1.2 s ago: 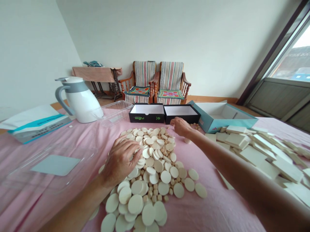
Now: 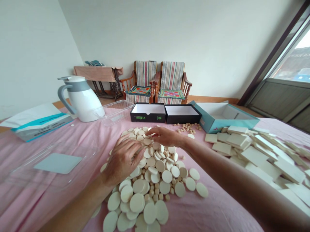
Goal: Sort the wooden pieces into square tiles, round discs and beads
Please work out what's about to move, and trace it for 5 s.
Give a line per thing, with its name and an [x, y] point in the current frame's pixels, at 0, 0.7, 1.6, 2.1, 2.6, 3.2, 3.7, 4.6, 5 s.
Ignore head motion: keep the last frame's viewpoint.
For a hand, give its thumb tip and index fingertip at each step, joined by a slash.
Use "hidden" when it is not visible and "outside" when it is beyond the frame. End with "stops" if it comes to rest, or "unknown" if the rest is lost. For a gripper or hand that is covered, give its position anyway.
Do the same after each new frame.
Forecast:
right hand: [155, 138]/[146, 136] [171, 135]/[167, 135] [169, 136]/[165, 136] [177, 132]/[173, 134] [174, 141]/[169, 142] [179, 138]/[172, 133] [182, 150]/[176, 147] [190, 138]/[187, 140] [200, 151]/[197, 152]

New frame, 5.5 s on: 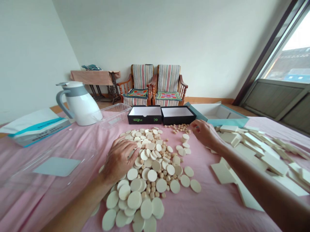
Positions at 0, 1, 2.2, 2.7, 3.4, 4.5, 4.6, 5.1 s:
heap of wooden discs and beads: [143, 175] [141, 161] [144, 167] [142, 167] [143, 163] [143, 162] [143, 162] [145, 165]
left hand: [137, 149]/[139, 149] [159, 200]/[175, 192] [149, 168]/[154, 166] [155, 144]/[157, 141] [147, 223]/[160, 195] [146, 180]/[158, 169] [148, 185]/[159, 170] [154, 161]/[159, 149]
right hand: [195, 130]/[191, 129] [192, 174]/[187, 171] [190, 173]/[184, 171] [191, 175]/[184, 171] [191, 175]/[184, 171] [193, 183]/[181, 175] [196, 183]/[184, 173] [192, 167]/[186, 163]

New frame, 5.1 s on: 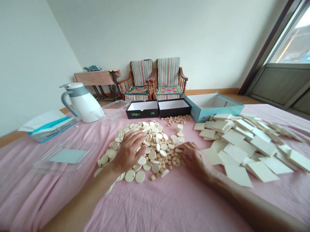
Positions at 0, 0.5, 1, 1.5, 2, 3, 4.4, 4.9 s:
round wooden disc: [178, 150] [186, 133] hidden hidden hidden hidden hidden hidden
left hand: [146, 147]/[150, 137] [141, 145]/[145, 139] [140, 145]/[144, 140] [140, 145]/[143, 142] stops
right hand: [183, 152]/[177, 149] [188, 135]/[187, 135] [181, 139]/[175, 137] [185, 136]/[181, 133] [182, 157]/[177, 153] [189, 161]/[184, 157] [175, 147]/[169, 145] [179, 145]/[173, 140]

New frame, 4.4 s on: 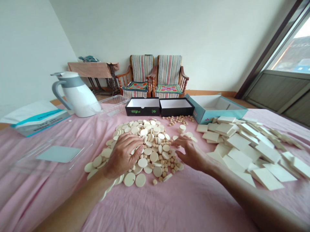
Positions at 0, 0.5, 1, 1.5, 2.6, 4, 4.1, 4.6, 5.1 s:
right hand: [179, 149]/[172, 146] [182, 147]/[176, 141] [182, 147]/[180, 148] [184, 133]/[182, 132] [182, 128]/[179, 129] [183, 126]/[178, 124] [181, 130]/[176, 129] [175, 141]/[172, 140] [192, 124]/[189, 122]

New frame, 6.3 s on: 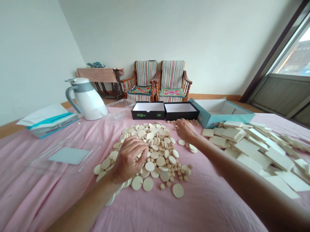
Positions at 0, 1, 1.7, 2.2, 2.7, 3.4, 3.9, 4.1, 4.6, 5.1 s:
round wooden disc: hidden [175, 159] [176, 158] [177, 155] [193, 140] hidden hidden hidden hidden hidden
left hand: [146, 151]/[150, 150] [170, 165]/[172, 167] [170, 159]/[173, 161] [171, 160]/[175, 158] [171, 161]/[174, 162] stops
right hand: [178, 129]/[176, 129] [180, 156]/[177, 155] [182, 157]/[176, 155] [181, 156]/[176, 157] [192, 142]/[189, 144] [198, 142]/[193, 138] [176, 143]/[172, 138] [178, 142]/[173, 140] [194, 162]/[189, 161] [192, 170]/[187, 171]

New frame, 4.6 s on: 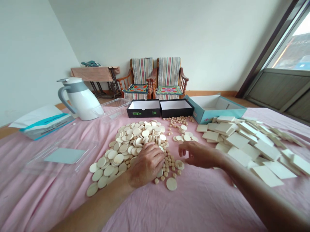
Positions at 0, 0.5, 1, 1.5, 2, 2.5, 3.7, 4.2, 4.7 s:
small wooden bead: [184, 161] [184, 161] [189, 119] hidden hidden hidden hidden hidden hidden
left hand: [165, 159]/[168, 160] [165, 159]/[169, 158] [165, 159]/[168, 159] [161, 156]/[166, 156] [160, 156]/[165, 155] [160, 156]/[165, 156] [159, 154]/[164, 155] stops
right hand: [187, 157]/[182, 157] [184, 164]/[180, 166] [191, 122]/[190, 123] [180, 143]/[177, 145] [177, 157]/[171, 159] [185, 136]/[180, 135] [171, 124]/[169, 126] [192, 127]/[190, 129] [190, 124]/[186, 121]

